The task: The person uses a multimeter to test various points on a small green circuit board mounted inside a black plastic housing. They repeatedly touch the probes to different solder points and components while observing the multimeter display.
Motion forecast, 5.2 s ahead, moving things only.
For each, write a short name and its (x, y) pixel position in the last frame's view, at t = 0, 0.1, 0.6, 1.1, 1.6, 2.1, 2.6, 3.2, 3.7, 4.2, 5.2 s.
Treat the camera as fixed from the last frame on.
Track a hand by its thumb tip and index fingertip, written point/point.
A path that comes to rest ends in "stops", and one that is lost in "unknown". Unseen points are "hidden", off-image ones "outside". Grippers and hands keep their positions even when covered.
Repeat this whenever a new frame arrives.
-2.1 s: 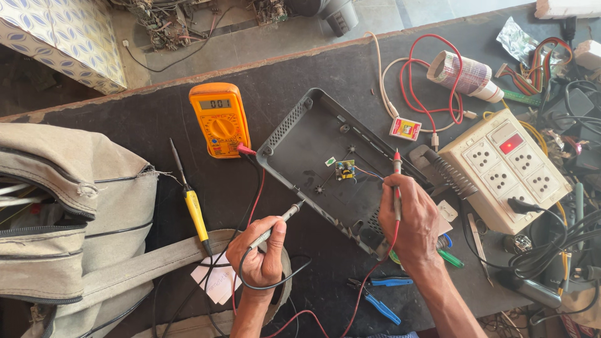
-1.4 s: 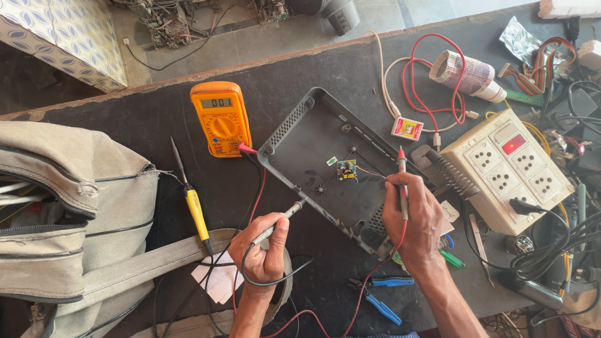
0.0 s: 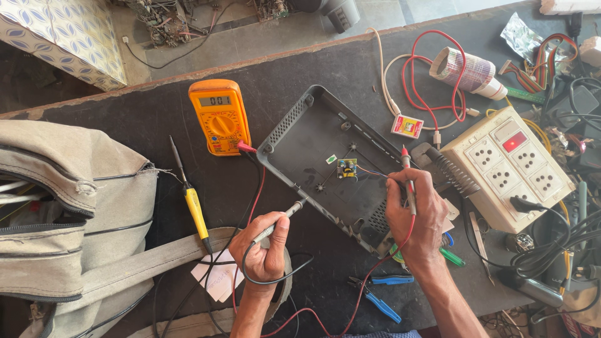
grey multimeter probe with black lead: (277, 223) (277, 223) (279, 223) (279, 223) (287, 220) (287, 221) (285, 222) (279, 224) (275, 225) (276, 224) (296, 219)
red-tipped multimeter probe with red lead: (408, 179) (410, 180) (411, 179) (412, 179) (401, 225) (392, 232) (417, 210) (442, 167) (445, 168) (430, 182) (377, 240)
small green circuit board with wires: (347, 168) (347, 168) (347, 169) (359, 165) (367, 176) (366, 178) (367, 171) (370, 152) (372, 153) (366, 158) (357, 175)
left hand: (283, 218)/(282, 216) (283, 218)/(282, 215) (285, 218)/(283, 215) (285, 218)/(284, 215) (293, 216)/(290, 212) (292, 217)/(291, 213) (291, 217)/(289, 215) (285, 218)/(284, 216) (282, 219)/(280, 217) (282, 219)/(281, 216) (303, 214)/(300, 211)
right hand: (389, 181)/(402, 175) (389, 180)/(402, 175) (389, 179)/(404, 175) (389, 180)/(406, 181) (381, 224)/(395, 224) (373, 231)/(385, 230) (400, 208)/(411, 210) (418, 159)/(432, 159) (424, 161)/(436, 160) (410, 175)/(424, 175) (368, 239)/(373, 236)

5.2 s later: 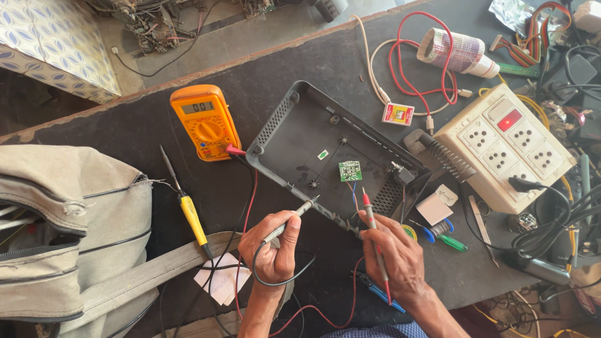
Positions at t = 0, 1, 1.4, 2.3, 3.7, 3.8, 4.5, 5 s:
grey multimeter probe with black lead: (288, 223) (295, 217) (295, 216) (307, 204) (312, 201) stops
red-tipped multimeter probe with red lead: (375, 236) (370, 238) (375, 231) (376, 233) (383, 205) (383, 206) stops
left hand: (295, 217)/(292, 214) (301, 211)/(298, 209) (302, 211)/(300, 209) (314, 202)/(313, 198) (318, 199)/(316, 197) (318, 200)/(316, 198) (323, 202)/(319, 200) (317, 200)/(315, 196)
right hand: (366, 235)/(369, 232) (365, 239)/(366, 233) (360, 233)/(368, 229) (357, 232)/(369, 230) (375, 199)/(373, 185) (376, 200)/(374, 185) (381, 205)/(376, 193) (380, 202)/(377, 191)

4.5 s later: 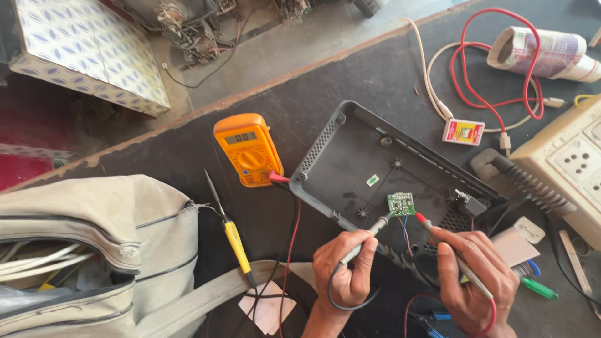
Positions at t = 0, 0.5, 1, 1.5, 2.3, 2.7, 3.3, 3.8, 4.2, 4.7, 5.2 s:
grey multimeter probe with black lead: (364, 239) (360, 237) (358, 227) (361, 224) (360, 224) (359, 223) (358, 225) (357, 227) (357, 227) stops
red-tipped multimeter probe with red lead: (454, 254) (454, 249) (451, 251) (450, 250) (450, 250) (451, 250) (446, 241) (443, 238) stops
left hand: (372, 239)/(368, 235) (365, 236)/(362, 231) (366, 226)/(363, 220) (367, 224)/(366, 218) (367, 222)/(365, 217) (366, 223)/(364, 217) (364, 224)/(362, 219) (364, 226)/(362, 221) (365, 226)/(364, 221) (365, 223)/(364, 217) (366, 221)/(365, 215)
right hand: (445, 242)/(439, 228) (444, 239)/(440, 226) (440, 240)/(435, 224) (440, 240)/(435, 225) (439, 239)/(435, 225) (440, 240)/(434, 224) (434, 232)/(433, 215) (432, 228)/(429, 213) stops

